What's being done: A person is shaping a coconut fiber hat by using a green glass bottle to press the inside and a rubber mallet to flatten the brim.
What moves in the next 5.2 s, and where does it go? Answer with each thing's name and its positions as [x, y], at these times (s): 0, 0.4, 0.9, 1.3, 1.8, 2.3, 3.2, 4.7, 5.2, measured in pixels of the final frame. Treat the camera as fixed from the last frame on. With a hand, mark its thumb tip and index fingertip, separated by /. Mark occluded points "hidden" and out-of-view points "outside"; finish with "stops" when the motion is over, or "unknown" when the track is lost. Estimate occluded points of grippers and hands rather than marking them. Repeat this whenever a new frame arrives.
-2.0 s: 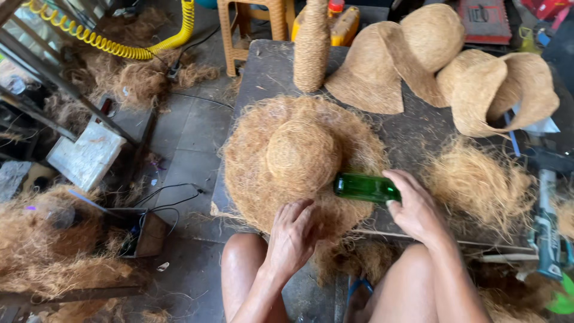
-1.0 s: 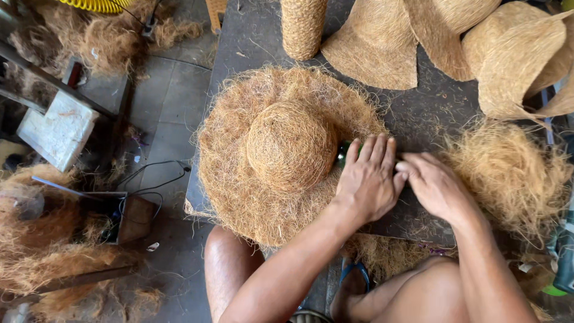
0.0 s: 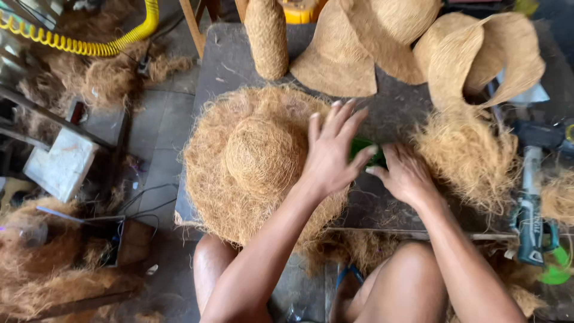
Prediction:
green glass bottle: [359, 151] [381, 134] [328, 208] [324, 199] [327, 167] [334, 137] [359, 157] [327, 137] [337, 123]
wide-brimmed coconut fiber hat with frayed edge: [265, 163] [268, 166] [255, 166] [254, 166] [254, 166] [254, 166] [251, 173] [245, 168] [245, 172]
left hand: [375, 149]/[367, 109] [298, 177]/[261, 124] [266, 193]/[250, 133] [337, 244]/[324, 193] [345, 156]/[328, 128] [327, 103]/[324, 80] [270, 185]/[247, 134] [345, 101]/[328, 78] [291, 151]/[254, 106]
right hand: [369, 169]/[383, 149] [392, 172]/[405, 158] [357, 231]/[360, 214] [350, 218]/[353, 206] [357, 166]/[357, 168] [351, 114]/[367, 133] [380, 191]/[381, 175] [347, 121]/[352, 141] [371, 141]/[368, 153]

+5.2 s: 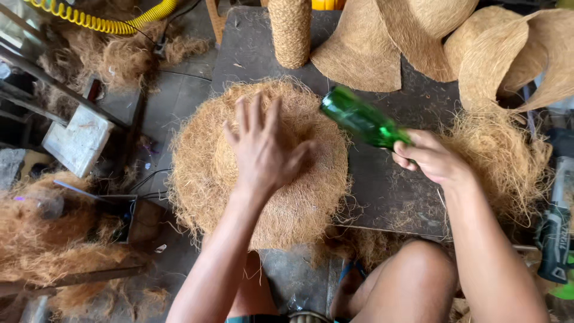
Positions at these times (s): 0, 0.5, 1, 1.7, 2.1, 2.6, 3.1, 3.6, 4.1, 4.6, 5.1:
green glass bottle: [361, 118] [371, 189] [342, 204] [360, 146] [363, 134] [408, 99] [347, 207] [352, 191] [370, 148] [375, 130] [383, 168]
wide-brimmed coconut fiber hat with frayed edge: [260, 161] [268, 168] [271, 162] stops
left hand: [312, 145]/[278, 95] [281, 194]/[289, 132] [349, 254]/[347, 206] [381, 112]/[371, 85] [386, 94]/[379, 66] [303, 170]/[272, 118] [298, 188]/[296, 145] [363, 228]/[356, 183] [392, 123]/[385, 99] [360, 127]/[344, 80] [296, 191]/[293, 126]
right hand: [397, 141]/[391, 153] [405, 219]/[406, 202] [366, 228]/[377, 219] [384, 131]/[382, 146] [384, 114]/[387, 141] [411, 155]/[414, 146] [373, 236]/[389, 232] [374, 207]/[381, 206] [396, 134]/[398, 160] [407, 146]/[401, 156] [407, 206]/[412, 187]

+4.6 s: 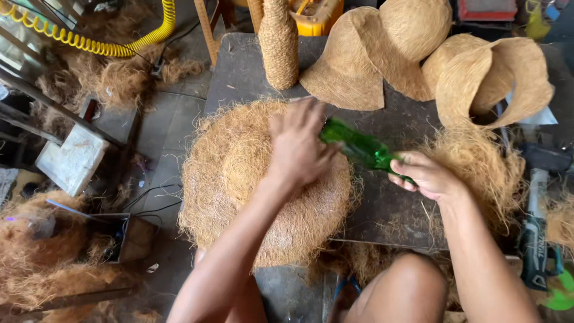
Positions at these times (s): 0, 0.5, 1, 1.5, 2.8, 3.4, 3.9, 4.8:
green glass bottle: [359, 146] [367, 183] [327, 224] [339, 182] [346, 223] [330, 206] [342, 165] [374, 177]
left hand: [343, 144]/[326, 101] [284, 207]/[280, 145] [327, 275]/[323, 224] [355, 169]/[344, 140] [262, 208]/[263, 143] [337, 231]/[328, 190] [349, 135]/[341, 110] [276, 199]/[260, 145]
right hand: [390, 161]/[385, 170] [391, 219]/[396, 200] [348, 248]/[361, 240] [368, 180]/[363, 189] [375, 249]/[384, 240] [353, 221]/[360, 221] [360, 149]/[366, 162] [395, 210]/[397, 184]

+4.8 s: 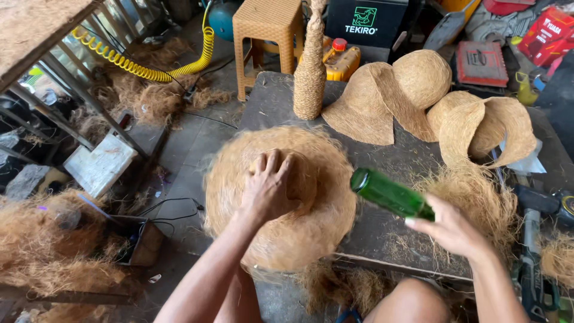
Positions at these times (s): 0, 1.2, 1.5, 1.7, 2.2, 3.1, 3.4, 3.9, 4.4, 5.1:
green glass bottle: [388, 195] [353, 190] [356, 179] [359, 177] [400, 171] [345, 211] [349, 190] [346, 193] [355, 166] [363, 208]
left hand: [300, 206]/[292, 157] [364, 171]/[356, 149] [362, 151]/[357, 135] [368, 147]/[365, 133] [307, 200]/[292, 153] [354, 230]/[346, 195] [363, 175]/[351, 154] [362, 191]/[349, 171] [365, 127]/[353, 119] [298, 208]/[299, 158]
right hand: [408, 224]/[409, 203] [377, 188]/[377, 186] [373, 167]/[377, 190] [377, 161]/[379, 191] [410, 205]/[411, 186] [363, 225]/[364, 226] [369, 185]/[371, 195] [368, 204]/[372, 207] [371, 147]/[379, 174] [385, 233]/[389, 224]

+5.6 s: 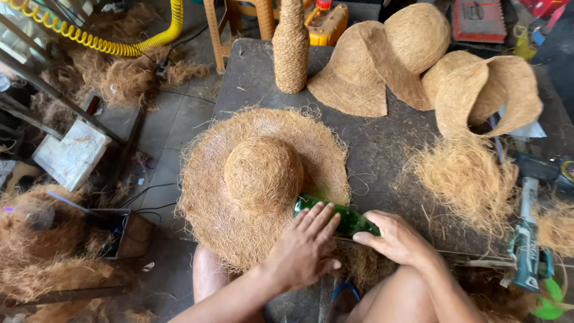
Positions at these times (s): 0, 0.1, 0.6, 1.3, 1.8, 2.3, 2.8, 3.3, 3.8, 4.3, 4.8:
green glass bottle: [335, 217] [339, 208] [337, 192] [353, 149] [336, 180] [385, 158] [332, 177] [346, 202] [312, 218] [325, 210] [340, 194]
left hand: [343, 264]/[340, 216] [347, 238]/[341, 195] [360, 201]/[338, 173] [315, 250]/[301, 213] [285, 266]/[295, 226] [331, 247]/[316, 205] [335, 265]/[323, 211] [306, 260]/[306, 224] [327, 267]/[323, 217] [358, 238]/[348, 195] [380, 185]/[373, 157]
right hand: [354, 237]/[371, 234] [357, 222]/[369, 226] [358, 195]/[364, 198] [373, 180]/[377, 196] [346, 210]/[359, 217] [400, 184]/[409, 182] [344, 211]/[359, 191] [371, 239]/[378, 215] [347, 247]/[346, 231] [363, 244]/[365, 235] [370, 220]/[378, 206]

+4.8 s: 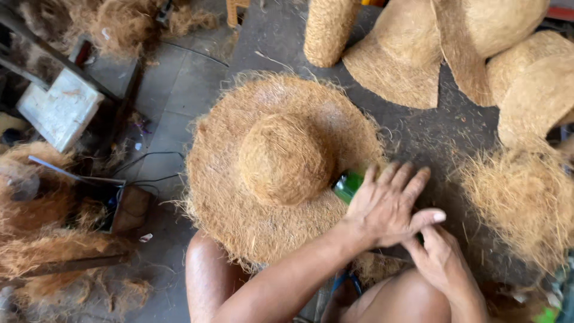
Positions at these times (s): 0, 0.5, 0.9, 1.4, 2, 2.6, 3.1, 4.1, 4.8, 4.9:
green glass bottle: [372, 204] [414, 159] [381, 173] [375, 190] [396, 209] [338, 209] [351, 188] [338, 229] [348, 177] [351, 199]
wide-brimmed coconut fiber hat with frayed edge: [285, 166] [289, 168] [283, 171] [280, 170] [284, 161] [258, 161] stops
left hand: [440, 217]/[426, 169] [379, 268]/[360, 216] [345, 294]/[342, 236] [344, 286]/[340, 230] [301, 250]/[330, 230] [320, 259]/[313, 219] [380, 186]/[368, 148] [300, 275]/[298, 261] [379, 182]/[363, 141] [369, 234]/[355, 183]
right hand: [403, 237]/[412, 219] [433, 197]/[426, 209] [392, 217]/[406, 205] [387, 231]/[401, 224] [406, 255]/[415, 252] [371, 243]/[375, 237] [390, 200]/[388, 207] [358, 259]/[370, 240] [377, 186]/[379, 186] [369, 220]/[379, 202]

